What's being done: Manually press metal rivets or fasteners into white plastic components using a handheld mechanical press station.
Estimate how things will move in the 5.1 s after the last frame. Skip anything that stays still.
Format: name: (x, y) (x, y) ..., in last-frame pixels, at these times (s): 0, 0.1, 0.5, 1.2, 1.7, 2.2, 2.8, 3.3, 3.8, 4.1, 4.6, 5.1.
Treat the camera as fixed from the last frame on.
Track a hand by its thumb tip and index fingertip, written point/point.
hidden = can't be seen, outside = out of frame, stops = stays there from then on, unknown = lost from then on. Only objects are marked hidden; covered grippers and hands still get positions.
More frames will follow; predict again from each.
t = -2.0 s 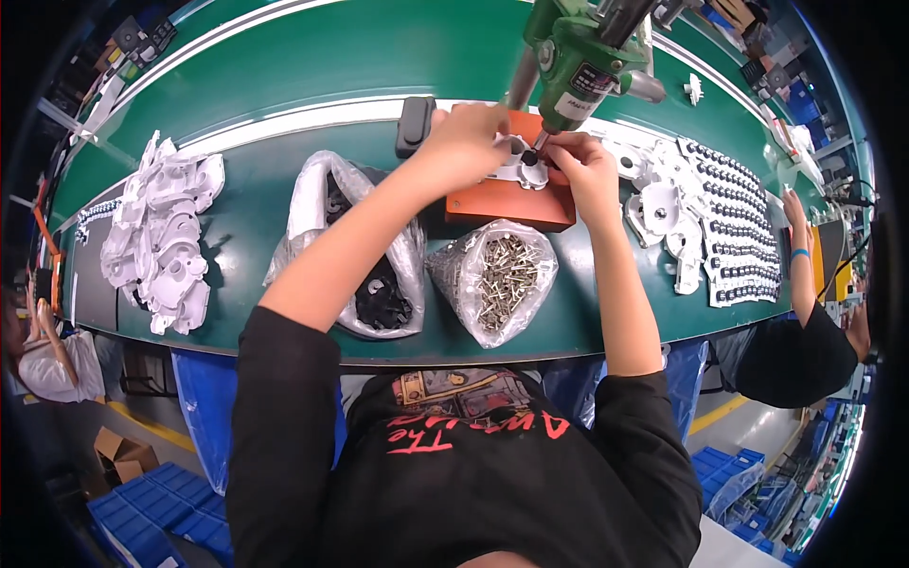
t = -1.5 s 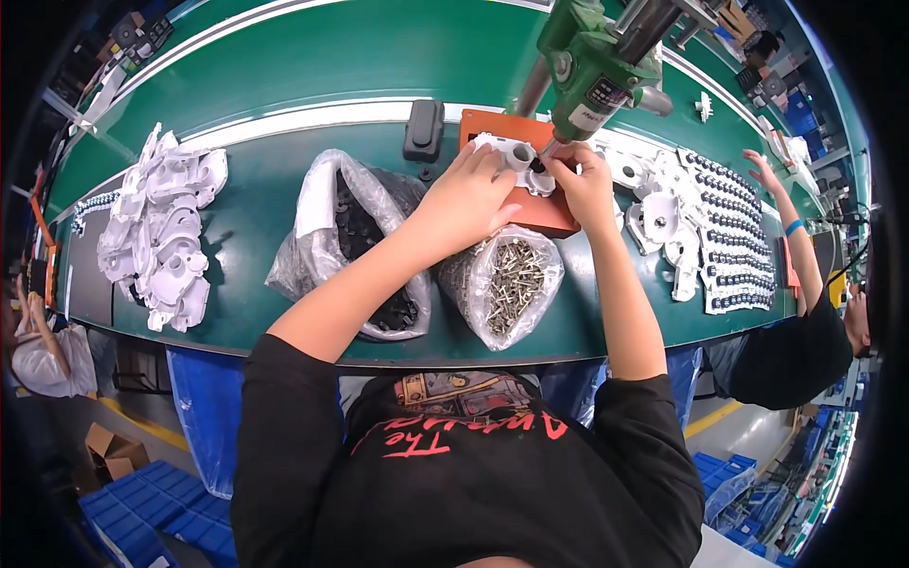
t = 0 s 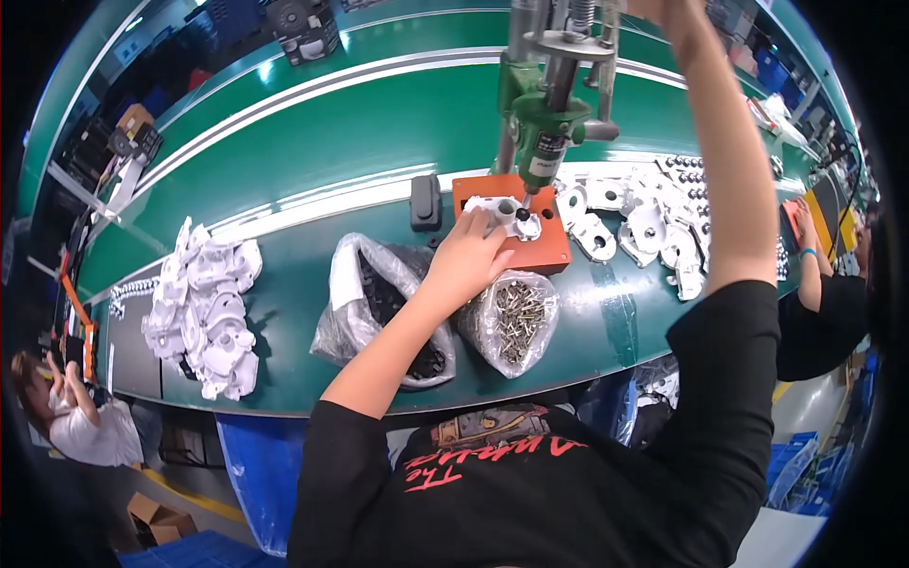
white plastic housing assembly: (500, 216) (500, 216) (502, 216) (402, 168) (461, 82) stops
metal press lever: (608, 60) (629, 63) (649, 205) (598, 83) stops
white plastic housing shell: hidden hidden hidden hidden (224, 249) (194, 251) (464, 240) (433, 302) (481, 341) (476, 372) (481, 215) (511, 208)
white plastic cover plate: (594, 239) (594, 239) (594, 239) (594, 239) (593, 250) (618, 256) (491, 260) (481, 298) (463, 369) hidden hidden hidden
left hand: (508, 253)/(499, 231) (509, 253)/(500, 230) (503, 247)/(494, 224) (444, 177)/(419, 156) (242, 256)/(238, 252) (212, 261)/(202, 260) (440, 269)/(442, 248) (454, 300)/(442, 261) (464, 316)/(477, 311) (469, 335)/(482, 335) (470, 230)/(474, 219) (503, 228)/(505, 217)
right hand: outside outside (702, 337)/(675, 304) (644, 184)/(638, 168) (591, 263)/(600, 243) (618, 270)/(629, 237) (472, 310)/(516, 211) (497, 342)/(475, 292) (502, 379)/(471, 309) (498, 403)/(463, 313) (506, 325)/(504, 306) (512, 320)/(511, 304)

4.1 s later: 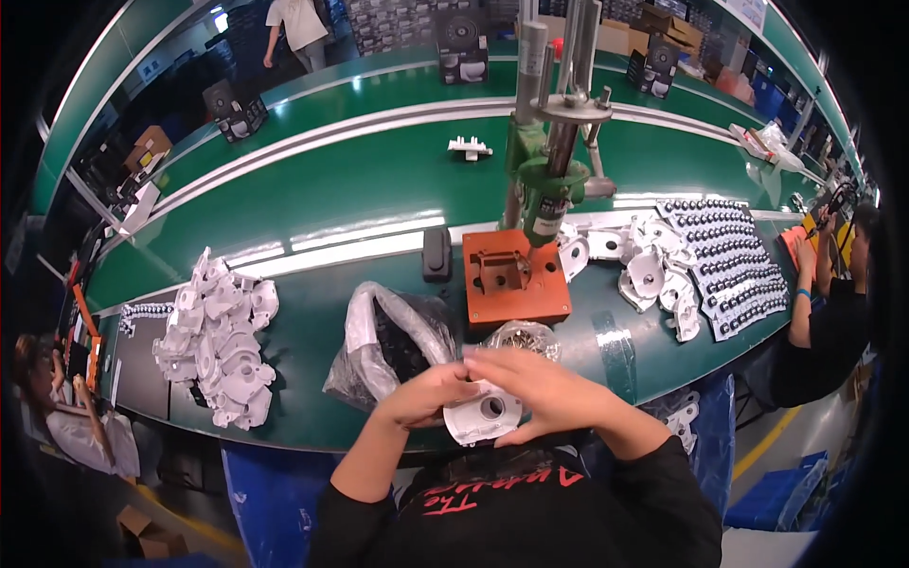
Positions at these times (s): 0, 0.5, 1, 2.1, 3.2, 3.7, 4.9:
white plastic housing shell: (480, 412) (485, 270) (512, 263) (504, 271) stops
small black plastic disc: hidden hidden hidden hidden (510, 229) (550, 252) (550, 252)
metal rivet: hidden hidden hidden hidden (556, 315) (564, 294) (567, 273)
left hand: (474, 379)/(486, 379) (475, 284)/(478, 274) (505, 281)/(507, 271) (420, 365)/(417, 348) (486, 224)/(491, 225) (495, 224)/(498, 224) (529, 246)/(526, 237)
right hand: (501, 441)/(468, 359) (509, 370)/(506, 353) (513, 366)/(513, 351) (517, 359)/(515, 353) (559, 320)/(565, 313) (571, 299)/(567, 294) (571, 274)/(574, 268)

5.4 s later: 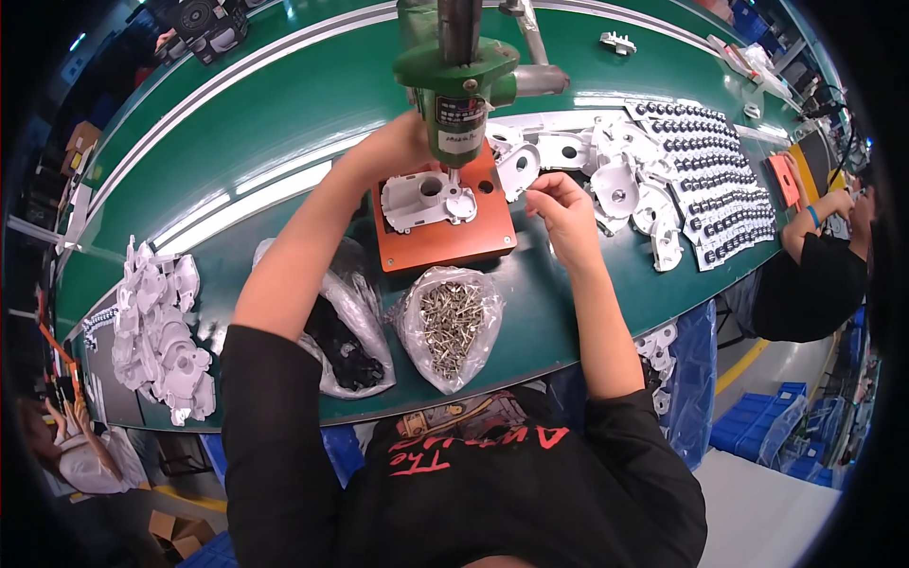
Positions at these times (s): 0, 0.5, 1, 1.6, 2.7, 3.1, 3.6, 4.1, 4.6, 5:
metal press lever: (530, 28) (530, 28) (530, 28) (530, 28) (535, 155) outside (525, 7) (519, 22) (514, 35) (514, 35)
white plastic housing shell: (426, 200) (426, 200) (426, 200) (420, 199) (386, 216) (416, 205) (269, 152) (273, 179) stops
white plastic housing shell: hidden hidden hidden hidden hidden hidden (188, 405) (185, 390) (253, 327) (355, 327)
white plastic cover plate: (564, 151) (564, 151) (564, 151) (564, 151) (564, 151) (564, 151) (568, 151) (607, 99) (540, 270) (380, 319)
metal rivet: (524, 193) (513, 195) (500, 156) (457, 177) hidden hidden hidden hidden hidden hidden
left hand: (455, 161)/(458, 150) (402, 141)/(395, 139) (448, 177)/(451, 169) (424, 235)/(420, 203) (438, 245)/(428, 220) (441, 203)/(428, 167) (352, 148)/(328, 124) (195, 374)/(178, 364) (247, 317)/(259, 297) (364, 301)/(381, 282)
right hand: (527, 193)/(531, 186) (521, 195)/(522, 187) (510, 161)/(507, 153) (463, 181)/(461, 170) (586, 224)/(626, 193) outside (587, 166)/(575, 130) (613, 102)/(609, 93) (568, 238)/(536, 225) (380, 348)/(364, 249)

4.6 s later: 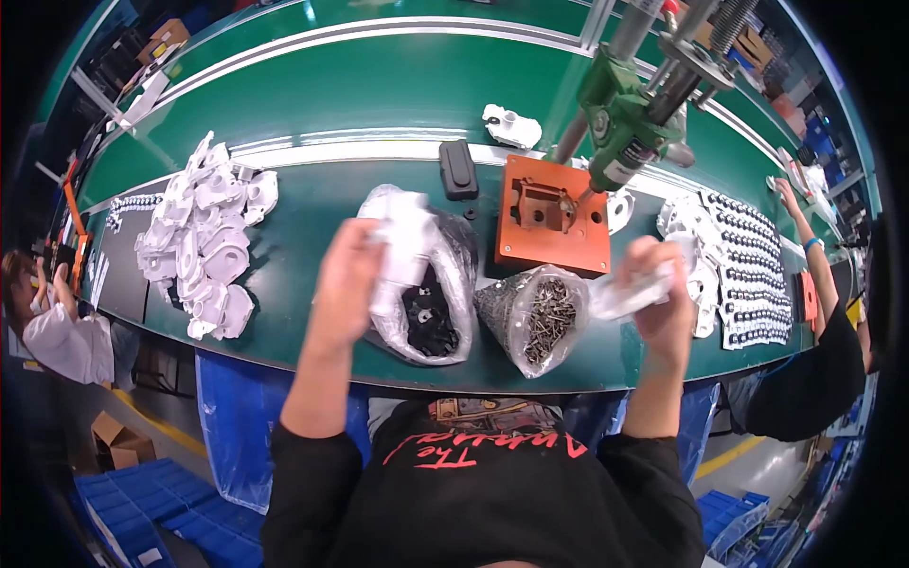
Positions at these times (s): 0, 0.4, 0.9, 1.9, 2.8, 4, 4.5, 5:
white plastic housing shell: (398, 248) (507, 281) (528, 261) (546, 207) stops
white plastic cover plate: (639, 288) (523, 282) (501, 283) hidden hidden hidden hidden hidden
metal rivet: hidden hidden hidden hidden (581, 293) (606, 244) (573, 203) (570, 204)
left hand: (372, 242)/(385, 230) (493, 268)/(505, 259) (477, 275)/(489, 256) (535, 224)/(540, 212) (449, 326)/(441, 320) (562, 196)/(564, 180) (532, 240)/(543, 223) (535, 240)/(543, 224)
right hand: (664, 270)/(641, 255) (515, 308)/(536, 220) (506, 289)/(545, 203) (539, 325)/(539, 313) (584, 302)/(585, 293) (613, 248)/(616, 242) (576, 206)/(575, 199) (580, 224)/(574, 208)

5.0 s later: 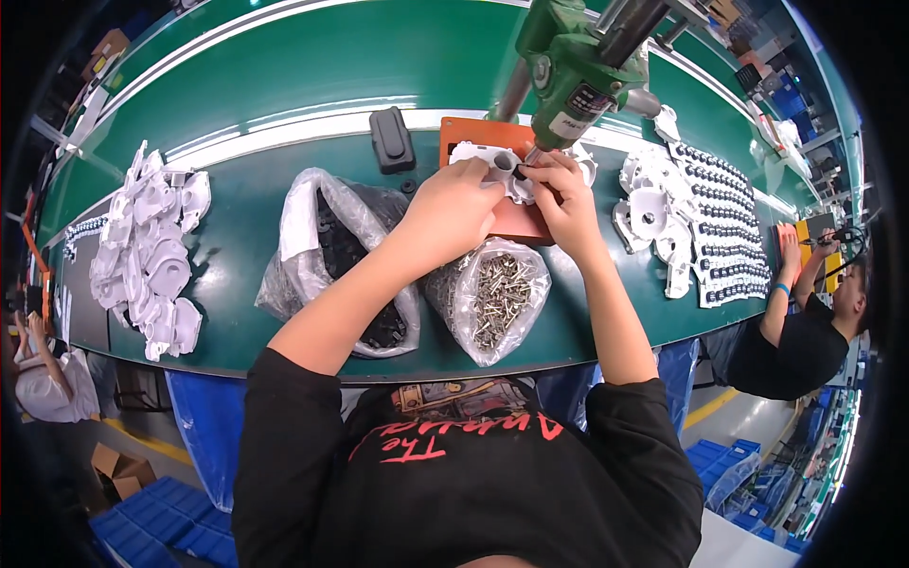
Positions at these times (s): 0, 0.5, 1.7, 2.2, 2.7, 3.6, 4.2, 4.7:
metal press lever: (643, 64) (647, 56) (662, 66) (652, 62) (641, 59) stops
white plastic housing shell: (493, 169) (495, 170) (523, 172) (409, 64) stops
white plastic housing shell: hidden hidden hidden hidden (148, 327) (473, 287) (492, 299) (533, 296)
white plastic cover plate: (582, 166) (582, 166) (582, 166) (572, 172) (602, 182) (494, 290) (512, 296) (555, 293)
left hand: (483, 209)/(491, 191) (480, 204)/(495, 188) (507, 180)/(506, 147) (349, 161)/(311, 114) (146, 327)/(134, 316) (456, 279)/(451, 278) (494, 316)/(483, 301) (488, 348)/(519, 298)
right hand: (533, 186)/(526, 170) outside (673, 37)/(665, 24) (564, 200)/(579, 171) (619, 184)/(609, 170) (516, 245)/(485, 222) (508, 255)/(482, 229) (537, 262)/(498, 241)

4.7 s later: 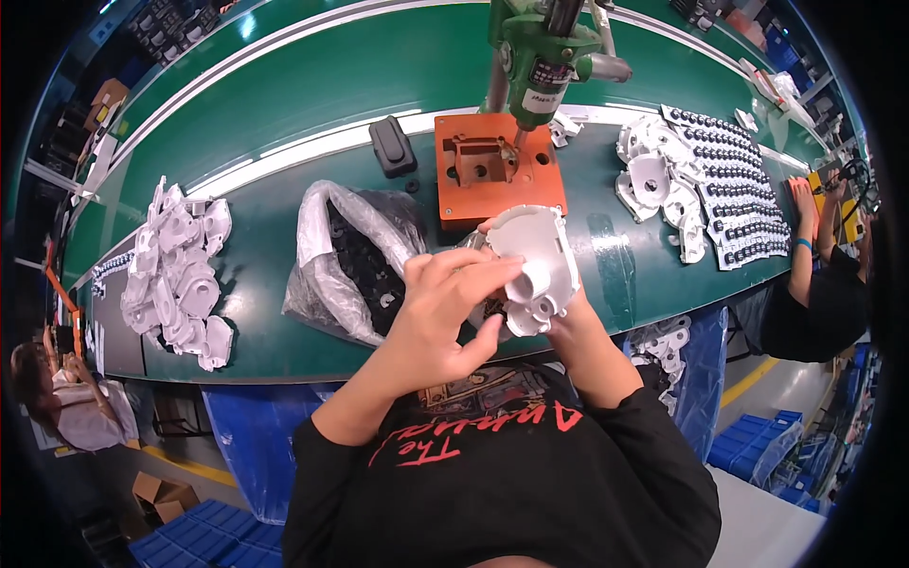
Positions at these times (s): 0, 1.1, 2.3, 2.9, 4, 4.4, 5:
white plastic housing shell: (533, 267) (506, 149) (485, 161) (485, 161) (485, 161) (493, 164) (485, 157)
small black plastic disc: hidden hidden hidden (474, 133) (511, 154) stops
metal rivet: hidden hidden (503, 258) (533, 239) (541, 160) (521, 150) (515, 152)
left hand: (497, 323)/(514, 267) (496, 171)/(496, 164) (394, 299)/(389, 290) (463, 131)/(455, 132) (504, 141)/(497, 137) (492, 150)/(482, 139) (489, 201)/(491, 178)
right hand: (533, 234)/(496, 221) (523, 282)/(508, 271) (516, 254)/(511, 245) (559, 247)/(542, 238) (546, 164)/(548, 157) (522, 150)/(523, 144) (528, 167)/(520, 155)

